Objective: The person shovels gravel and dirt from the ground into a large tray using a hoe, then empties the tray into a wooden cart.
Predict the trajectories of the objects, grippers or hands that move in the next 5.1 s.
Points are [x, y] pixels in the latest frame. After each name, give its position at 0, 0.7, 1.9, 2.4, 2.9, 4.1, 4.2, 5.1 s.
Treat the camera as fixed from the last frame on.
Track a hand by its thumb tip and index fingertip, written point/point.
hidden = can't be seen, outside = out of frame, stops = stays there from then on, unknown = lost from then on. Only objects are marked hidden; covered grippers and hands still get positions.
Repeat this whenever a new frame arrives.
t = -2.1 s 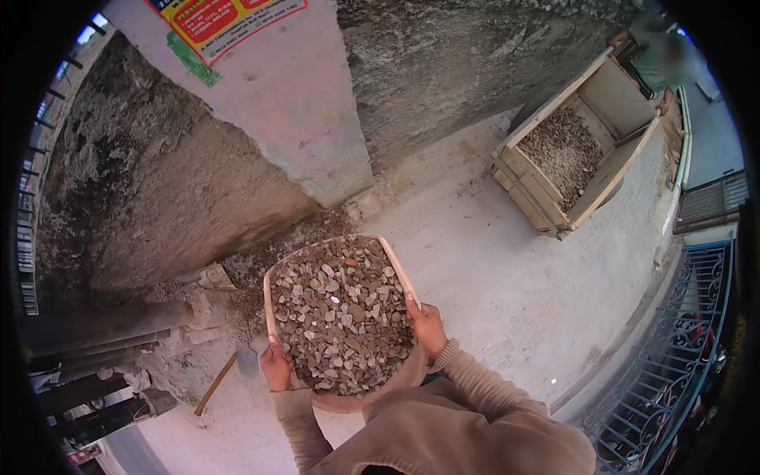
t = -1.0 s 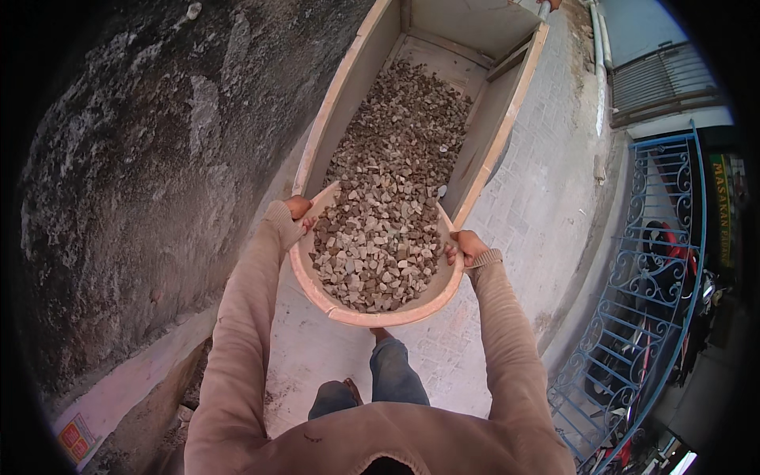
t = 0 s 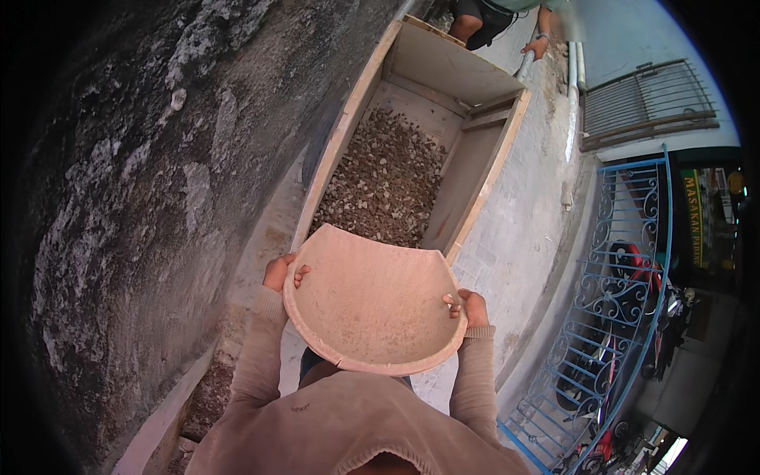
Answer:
peach plastic scoop tray: [373, 300] [367, 370] outside outside outside outside outside [300, 407]
left hand: [294, 256]/[305, 258] [292, 383]/[286, 372] outside outside outside outside outside [321, 430]/[318, 427]
right hand: [460, 292]/[450, 291] [462, 325]/[441, 328] outside outside outside outside outside [273, 387]/[272, 380]

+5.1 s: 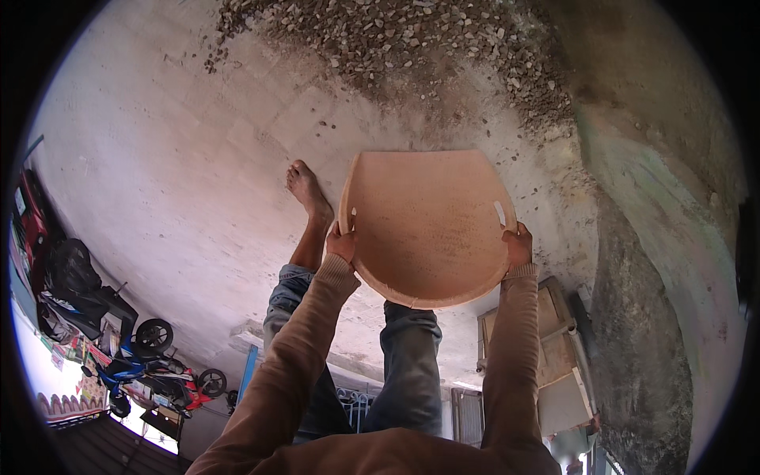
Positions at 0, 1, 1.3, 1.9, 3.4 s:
peach plastic scoop tray: [427, 228] [432, 188] [411, 109] [356, 102] [348, 85]
left hand: [353, 230]/[352, 215] [360, 194]/[362, 177] [313, 117]/[317, 102] [265, 88]/[269, 94] unknown
right hand: [504, 233]/[505, 219] [520, 195]/[519, 181] [517, 102]/[517, 88] [457, 101]/[456, 95] [458, 167]/[476, 160]

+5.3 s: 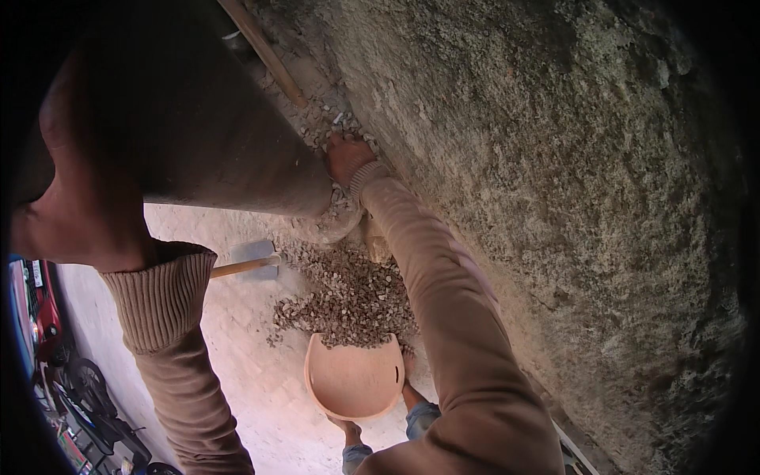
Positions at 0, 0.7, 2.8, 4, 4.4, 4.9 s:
wooden-handled hoe: [237, 267] [237, 267] [237, 267] [237, 267] [202, 287] [282, 289]
right hand: [335, 164]/[339, 156] [328, 156]/[325, 140] [376, 242]/[380, 243] [381, 365]/[381, 373] [249, 316]/[251, 321] [243, 301]/[251, 297]

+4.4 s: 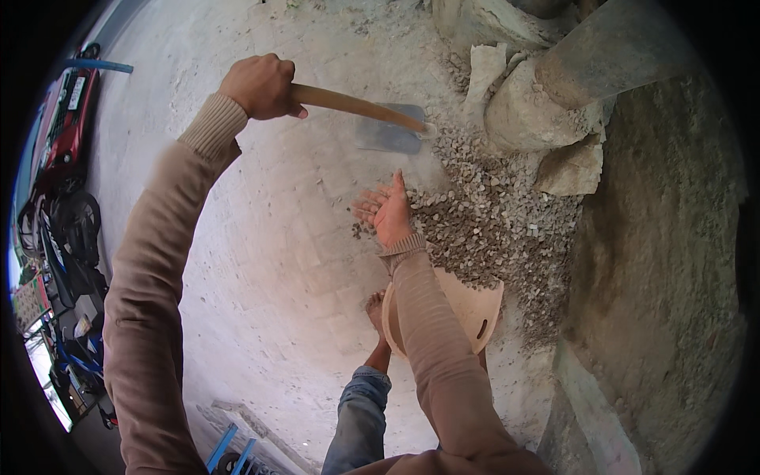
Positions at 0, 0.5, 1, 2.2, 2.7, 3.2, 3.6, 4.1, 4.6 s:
wooden-handled hoe: [344, 103] [413, 171] [466, 140] [395, 212] [488, 253] [475, 306] [472, 231] [469, 320] [539, 245]
left hand: [298, 113]/[275, 92] [417, 288]/[401, 279] [533, 260]/[526, 247] [460, 272]/[451, 267] [531, 342]/[530, 346] [476, 407]/[468, 414] [499, 324]/[497, 335] [447, 420]/[434, 425] [442, 224]/[439, 216]
right hand: [396, 170]/[376, 185] [384, 154]/[395, 155] [451, 142]/[459, 135] [385, 210]/[391, 198] [475, 250]/[487, 239] [469, 322]/[479, 323] [469, 234]/[479, 230] [466, 340]/[469, 340] [540, 238]/[538, 239]

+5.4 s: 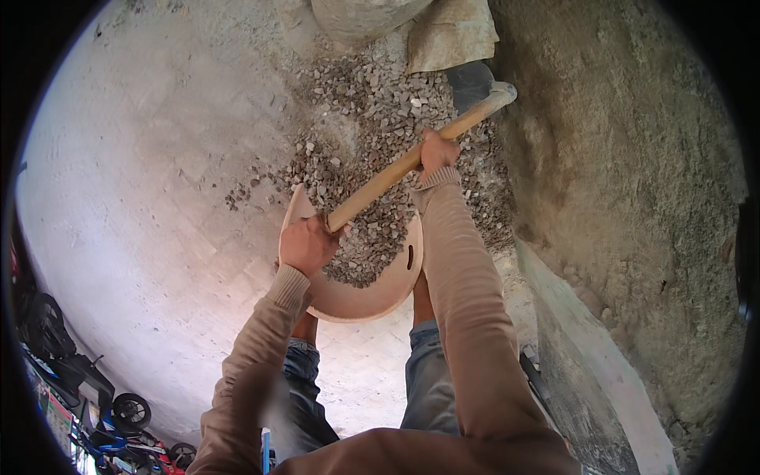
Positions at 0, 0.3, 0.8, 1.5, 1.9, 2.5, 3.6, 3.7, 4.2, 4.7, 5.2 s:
wooden-handled hoe: [422, 153] [392, 184] [377, 228] [342, 160] [353, 221] [424, 165] [447, 253] [440, 234] [494, 281] [526, 296] [518, 263]
left hand: [347, 230]/[324, 227] [370, 312]/[346, 320] [317, 348]/[303, 356] [363, 274]/[359, 292] [385, 347]/[379, 366] [372, 272]/[354, 280] [332, 310]/[322, 311] [310, 257]/[304, 254] [485, 253]/[481, 252] [570, 296]/[566, 295] [570, 251]/[567, 253]
right hand: [426, 127]/[429, 136] [380, 174]/[388, 183] [337, 261]/[343, 266] [322, 149]/[335, 150] [340, 227]/[348, 232] [411, 160]/[413, 168] [435, 245]/[433, 248] [437, 225]/[433, 227] [499, 285]/[497, 282] [528, 295]/[526, 295] [524, 257]/[522, 258]

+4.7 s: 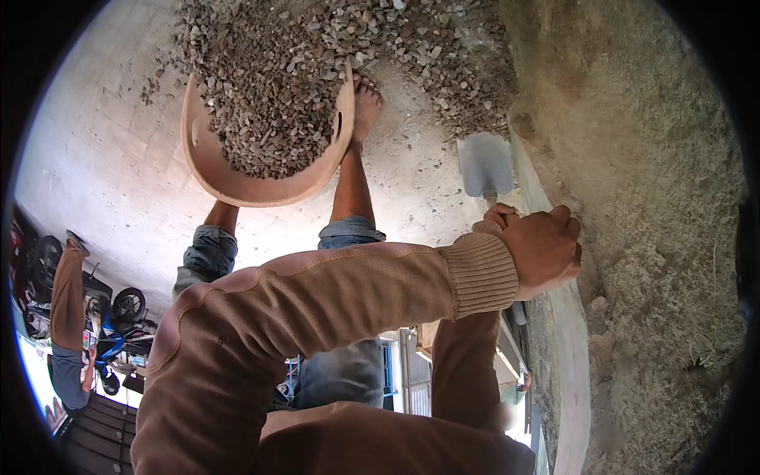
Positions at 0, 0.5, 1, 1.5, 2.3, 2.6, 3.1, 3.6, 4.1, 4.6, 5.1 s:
wooden-handled hoe: [496, 216] [483, 166] [473, 82] [451, 22] [244, 226] [278, 200] [397, 91] [267, 90] outside [307, 37] outside
left hand: [549, 253]/[545, 248] [569, 181]/[563, 182] [575, 93]/[573, 87] outside [200, 353]/[197, 354] [158, 267]/[151, 267] [300, 53]/[304, 42] [116, 211]/[110, 216] [242, 39]/[242, 24] [188, 148]/[183, 146] [206, 8]/[204, 4]
right hand: [510, 211]/[507, 210] [507, 159]/[504, 159] [416, 97]/[411, 99] [459, 18]/[455, 21] [222, 233]/[231, 228] [342, 153]/[339, 159] [440, 89]/[433, 86] [235, 81]/[250, 82] outside [253, 48]/[272, 45] unknown

